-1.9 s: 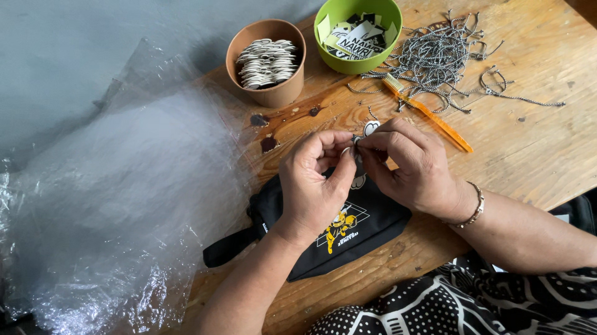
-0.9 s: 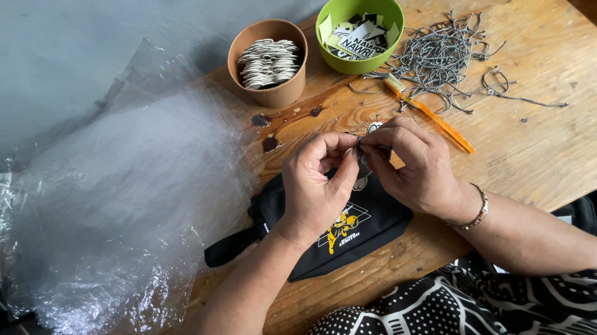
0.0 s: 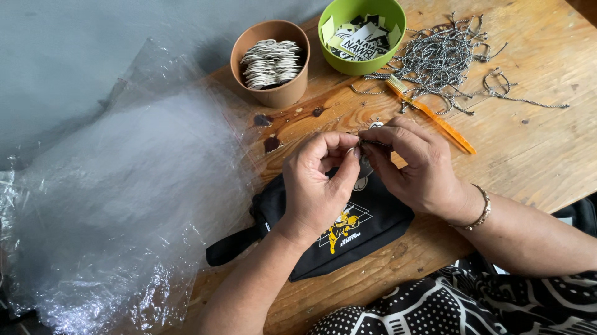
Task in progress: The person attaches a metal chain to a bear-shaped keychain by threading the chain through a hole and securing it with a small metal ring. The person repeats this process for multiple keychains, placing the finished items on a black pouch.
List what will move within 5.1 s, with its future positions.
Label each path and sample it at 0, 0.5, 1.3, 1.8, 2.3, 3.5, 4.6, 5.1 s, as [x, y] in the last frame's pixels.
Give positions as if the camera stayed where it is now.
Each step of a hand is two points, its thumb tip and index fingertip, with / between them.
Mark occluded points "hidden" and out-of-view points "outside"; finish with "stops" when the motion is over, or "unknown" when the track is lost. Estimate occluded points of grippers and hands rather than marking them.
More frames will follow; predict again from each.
skull-and-crossbones hang tag: [365, 161] [366, 162] [368, 162] [366, 162] [362, 169] [349, 211] [349, 182] [366, 178]
black-and-white braided cord: [371, 143] [364, 142] [366, 148] [364, 142] [358, 148] [358, 166] [355, 161] [378, 159]
left hand: [356, 148]/[356, 141] [357, 150]/[356, 141] [365, 154]/[363, 138] [364, 151]/[362, 136] [349, 145]/[357, 139] [366, 169]/[356, 169] [329, 136]/[325, 128] [363, 172]/[353, 175]
right hand: [363, 141]/[361, 138] [362, 143]/[362, 140] [365, 143]/[365, 145] [365, 144]/[362, 143] [361, 147]/[359, 144] [360, 155]/[363, 157] [365, 168]/[367, 168] [384, 163]/[384, 165]

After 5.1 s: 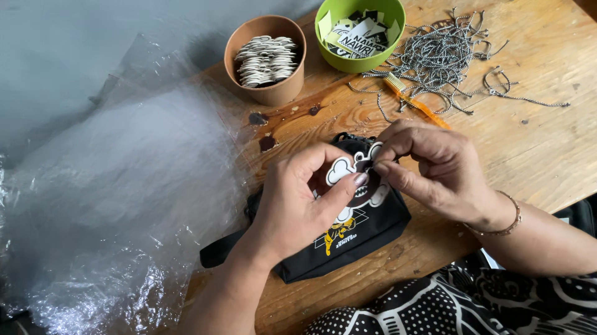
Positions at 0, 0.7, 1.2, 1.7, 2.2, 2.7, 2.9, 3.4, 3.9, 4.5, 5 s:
skull-and-crossbones hang tag: [362, 182] [376, 176] [378, 181] [379, 176] [375, 171] [374, 185] [371, 194] [360, 201] [364, 197] [361, 195] [362, 200]
black-and-white braided cord: [375, 163] [415, 161] [411, 162] [410, 160] [388, 165] [400, 172] [397, 172] [386, 177] [388, 177] [385, 176] [384, 181]
left hand: [359, 176]/[349, 180] [375, 180]/[371, 181] [379, 183]/[376, 182] [381, 184]/[376, 177] [378, 181]/[373, 175] [374, 183]/[375, 175] [383, 192]/[379, 177] [370, 178]/[373, 184] [367, 178]/[365, 187] [364, 172]/[365, 182] [368, 178]/[367, 183]
right hand: [381, 167]/[381, 169] [395, 172]/[399, 165] [391, 174]/[397, 164] [389, 172]/[395, 165] [388, 174]/[387, 165] [383, 185]/[392, 158] [383, 187]/[381, 166] [374, 188]/[371, 172] [370, 189]/[369, 160] [367, 192]/[367, 164] [371, 199]/[366, 169]

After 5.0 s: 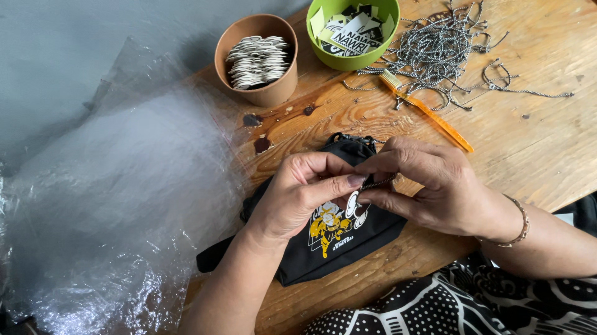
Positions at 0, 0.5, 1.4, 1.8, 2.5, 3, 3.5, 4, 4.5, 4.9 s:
skull-and-crossbones hang tag: [355, 204] [355, 201] [355, 200] [358, 200] [358, 196] [357, 199] [362, 188] [353, 178] [349, 185] [351, 203]
black-and-white braided cord: [378, 183] [378, 182] [379, 178] [380, 177] [380, 175] [379, 177] [376, 177] [370, 165] stops
left hand: [361, 180]/[360, 185] [360, 177]/[362, 184] [357, 169]/[366, 172] [361, 171]/[365, 177] [360, 169]/[360, 176] [351, 167]/[358, 179] [375, 190]/[369, 169] [356, 166]/[361, 159] [355, 163]/[357, 156] [370, 174]/[368, 173]
right hand: [364, 202]/[359, 172] [364, 199]/[358, 168] [365, 196]/[355, 160] [363, 197]/[361, 163] [365, 196]/[364, 167] [365, 197]/[367, 161] [373, 192]/[376, 178] [368, 173]/[369, 158] [372, 165]/[373, 163] [370, 165]/[370, 162]

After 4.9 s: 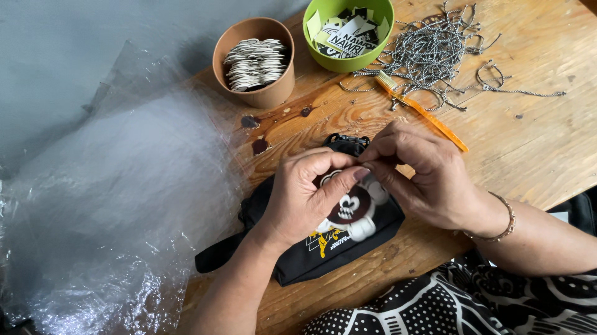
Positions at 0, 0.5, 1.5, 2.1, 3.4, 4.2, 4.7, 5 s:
skull-and-crossbones hang tag: [347, 202] [338, 204] [334, 182] [331, 164] [329, 179] [327, 188] stops
black-and-white braided cord: [364, 164] [354, 168] [345, 154] [345, 142] [341, 154] [350, 141] [351, 143] [355, 138]
left hand: [366, 173]/[363, 172] [345, 171]/[341, 180] [319, 141]/[319, 142] [323, 144]/[321, 138] [323, 174]/[323, 162] [324, 181]/[327, 177] [320, 182]/[328, 174] [323, 184]/[328, 171]
right hand: [365, 165]/[366, 161] [361, 172]/[359, 161] [356, 159]/[357, 156] [341, 150]/[342, 144] [333, 162]/[334, 160] [330, 179]/[334, 181] [331, 182]/[336, 185] [332, 177]/[336, 180]

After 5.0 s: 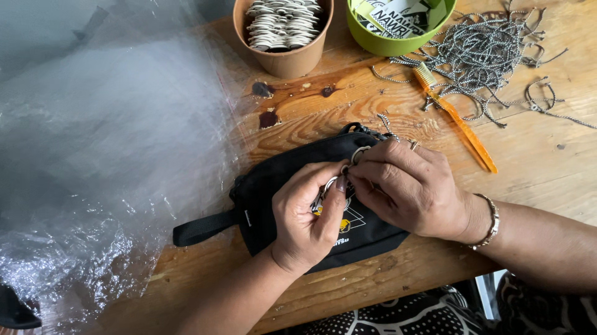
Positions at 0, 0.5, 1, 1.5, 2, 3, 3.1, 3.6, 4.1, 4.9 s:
skull-and-crossbones hang tag: [343, 183] [349, 182] [351, 183] [351, 182] [353, 183] [348, 181] [349, 181] [352, 183] [353, 186] [353, 195]
black-and-white braided cord: [388, 133] [397, 130] [398, 131] [406, 125] [402, 129] [381, 134] [380, 134] [384, 129] [370, 128] [368, 136]
left hand: [339, 178]/[348, 164] [346, 180]/[350, 160] [350, 181]/[351, 165] [346, 181]/[348, 171] [347, 184]/[349, 173] [349, 185]/[344, 178] [351, 185]/[345, 178] [352, 186]/[349, 180] [354, 190]/[348, 181] [345, 182]/[348, 185]
right hand: [351, 172]/[355, 176] [357, 170]/[361, 170] [354, 171]/[358, 174] [352, 174]/[359, 169] [352, 179]/[362, 173] [357, 185]/[352, 171] [359, 184]/[351, 172] [358, 178]/[356, 167] [358, 175]/[345, 163] [359, 180]/[351, 172]

